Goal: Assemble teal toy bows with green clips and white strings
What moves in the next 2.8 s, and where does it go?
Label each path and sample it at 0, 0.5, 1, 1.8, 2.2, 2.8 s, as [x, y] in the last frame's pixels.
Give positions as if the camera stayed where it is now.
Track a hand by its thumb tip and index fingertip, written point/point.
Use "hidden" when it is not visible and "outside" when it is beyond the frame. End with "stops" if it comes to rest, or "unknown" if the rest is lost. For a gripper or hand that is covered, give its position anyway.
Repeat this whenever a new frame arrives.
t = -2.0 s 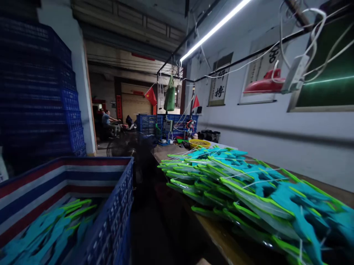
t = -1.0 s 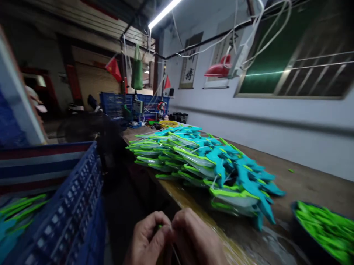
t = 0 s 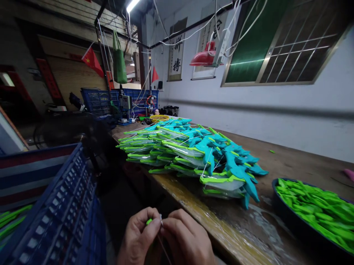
teal toy bow with green tips: [152, 241] [154, 249] [157, 255] [155, 261] [155, 262] [155, 264]
white string: [164, 247] [164, 253] [169, 252] [165, 256] [169, 256] [165, 258]
left hand: [161, 217]/[157, 229] [159, 221]/[161, 224] [166, 218]/[164, 232] [161, 225]/[160, 236] [165, 222]/[162, 234] [163, 221]/[162, 233]
right hand: [166, 228]/[161, 232] [169, 226]/[160, 227] [170, 214]/[172, 224] [171, 226]/[168, 236] [171, 223]/[169, 231] [173, 230]/[162, 227]

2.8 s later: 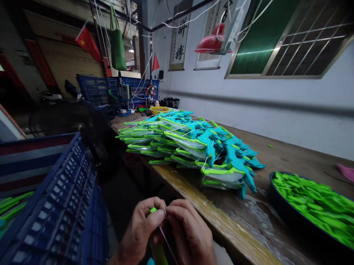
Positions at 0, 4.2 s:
left hand: [165, 209]/[163, 219] [182, 167]/[175, 157]
right hand: [174, 217]/[165, 215] [303, 221]/[277, 219]

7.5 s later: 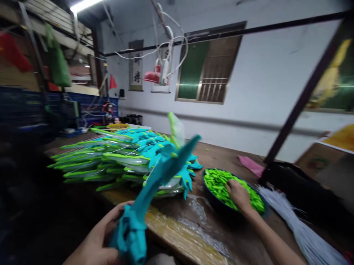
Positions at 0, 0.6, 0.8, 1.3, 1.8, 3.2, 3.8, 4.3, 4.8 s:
teal toy bow with green tips: [133, 225] [148, 227] [144, 230] [135, 236] [133, 237] hidden hidden outside outside
small green plastic clip: hidden [157, 234] [148, 238] [140, 242] [140, 239] hidden hidden outside outside
left hand: [125, 251]/[130, 205] [152, 229]/[148, 209] [145, 232]/[145, 213] [133, 241]/[138, 218] [131, 246]/[136, 221] unknown
right hand: [222, 182]/[224, 185] [161, 239]/[158, 242] [153, 250]/[150, 242] [149, 253]/[140, 249] [150, 257]/[137, 248] unknown

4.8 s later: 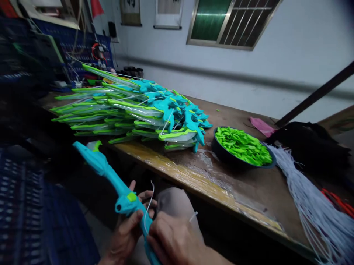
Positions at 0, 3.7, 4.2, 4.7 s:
teal toy bow with green tips: [128, 200] [114, 210] [99, 201] [122, 188]
small green plastic clip: [132, 197] [114, 217] hidden hidden
left hand: [141, 206]/[131, 184] [117, 190]/[134, 175] [61, 164]/[82, 161] [118, 192]/[127, 168]

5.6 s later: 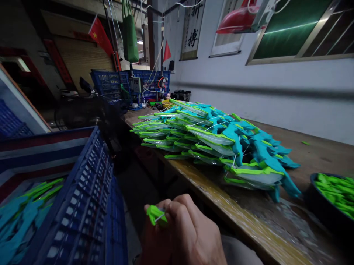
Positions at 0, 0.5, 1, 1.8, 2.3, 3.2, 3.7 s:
teal toy bow with green tips: [157, 221] [159, 211] [170, 198] [185, 235] [191, 242] stops
white string: [160, 217] [154, 215] [172, 225] [202, 241] [207, 246] [205, 243] [200, 239]
right hand: [163, 217]/[162, 214] [166, 213]/[159, 213] [180, 206]/[169, 202] [188, 215]/[196, 219] [191, 218]/[201, 222] [200, 211]/[200, 220] [202, 223]/[196, 225]

